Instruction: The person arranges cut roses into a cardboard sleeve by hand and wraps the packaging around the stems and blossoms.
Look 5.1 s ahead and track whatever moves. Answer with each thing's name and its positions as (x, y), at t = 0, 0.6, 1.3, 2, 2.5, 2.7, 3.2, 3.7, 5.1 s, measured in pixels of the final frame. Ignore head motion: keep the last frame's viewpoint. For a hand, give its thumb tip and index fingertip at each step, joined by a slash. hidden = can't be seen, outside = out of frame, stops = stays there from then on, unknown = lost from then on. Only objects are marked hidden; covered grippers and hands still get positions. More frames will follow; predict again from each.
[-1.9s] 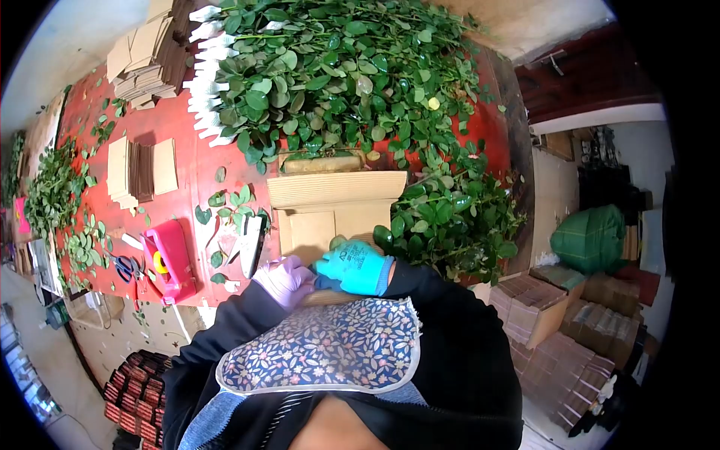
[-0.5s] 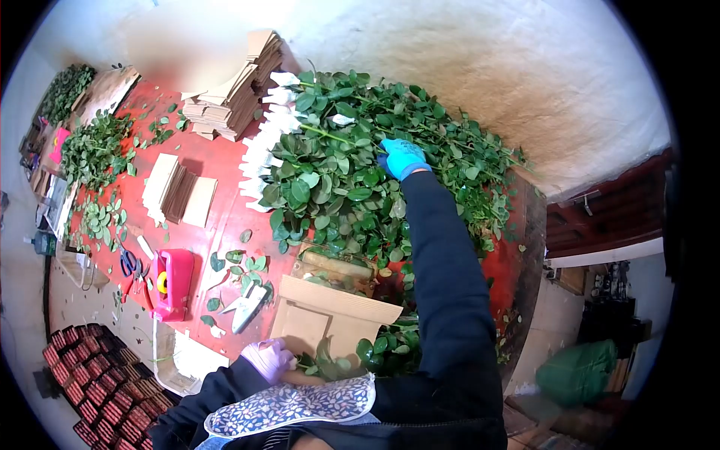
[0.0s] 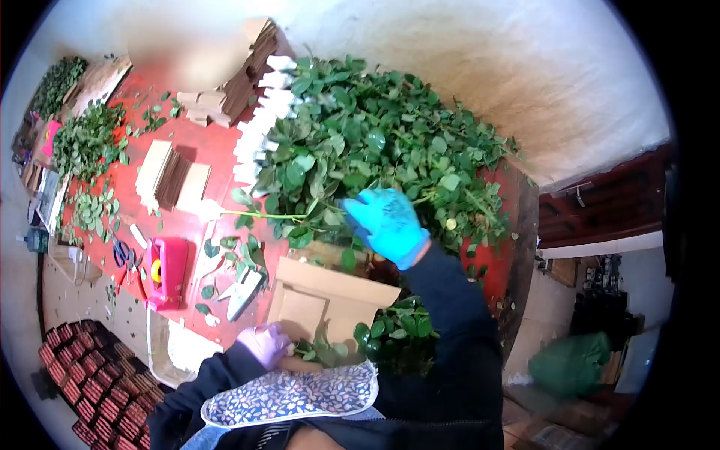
long-stemmed leafy rose: (321, 216) (360, 335) (361, 347) (353, 350) (353, 350) (353, 350) hidden hidden hidden
long-stemmed leafy rose: hidden hidden hidden hidden (400, 136) (395, 205) (353, 335) (361, 337) (361, 337)
left hand: (287, 350)/(285, 347) (284, 348)/(282, 342) (282, 347)/(294, 326) (285, 352)/(291, 333) (289, 350)/(292, 333) (289, 344)/(294, 332) (283, 336)/(292, 317) (287, 340)/(299, 322) (289, 339)/(299, 320)
right hand: (357, 223)/(349, 207) (399, 346)/(394, 336) (396, 354)/(391, 342) (413, 171)/(413, 152) (408, 147)/(405, 141) (422, 226)/(417, 210) (383, 343)/(375, 331) (392, 245)/(387, 226) (382, 185)/(378, 178)

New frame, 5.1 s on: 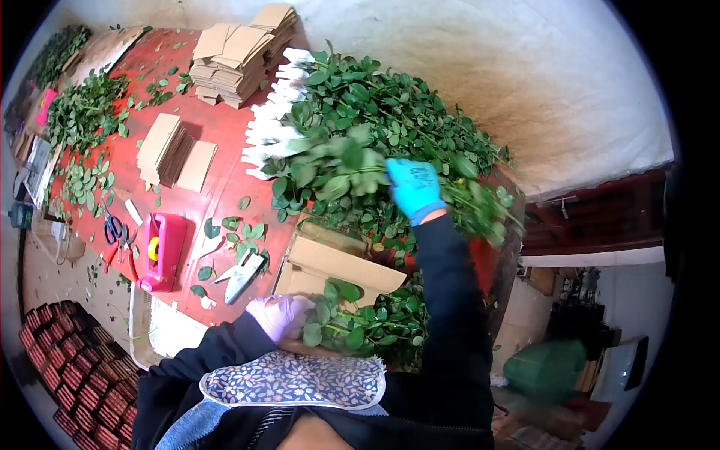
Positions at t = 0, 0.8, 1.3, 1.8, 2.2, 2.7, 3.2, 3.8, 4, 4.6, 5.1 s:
long-stemmed leafy rose: (369, 171) (365, 305) (365, 322) (365, 322) (365, 322) (365, 322) hidden hidden hidden hidden hidden
long-stemmed leafy rose: (369, 162) (373, 293) (383, 296) (372, 311) (376, 305) stops
white mesh bud sleeve: (281, 147) (303, 269) (311, 262) (299, 284) (309, 276) (313, 278) (314, 276) (311, 283) (314, 288) (269, 273) (283, 283)
white mesh bud sleeve: hidden (292, 293) (338, 305) stops
left hand: (299, 324)/(310, 304) (292, 322)/(306, 304) (292, 321)/(311, 303) (293, 318)/(316, 298) (291, 322)/(310, 294) (291, 324)/(314, 304) (291, 325)/(312, 307) (299, 308)/(304, 282) (298, 294)/(306, 273) (266, 288)/(260, 270) (262, 270)/(264, 272)
right hand: (396, 178)/(394, 171) (405, 314)/(406, 308) (417, 317)/(418, 302) (405, 327)/(401, 312) (413, 318)/(410, 303) (415, 315)/(416, 297) (334, 298)/(336, 284) stops

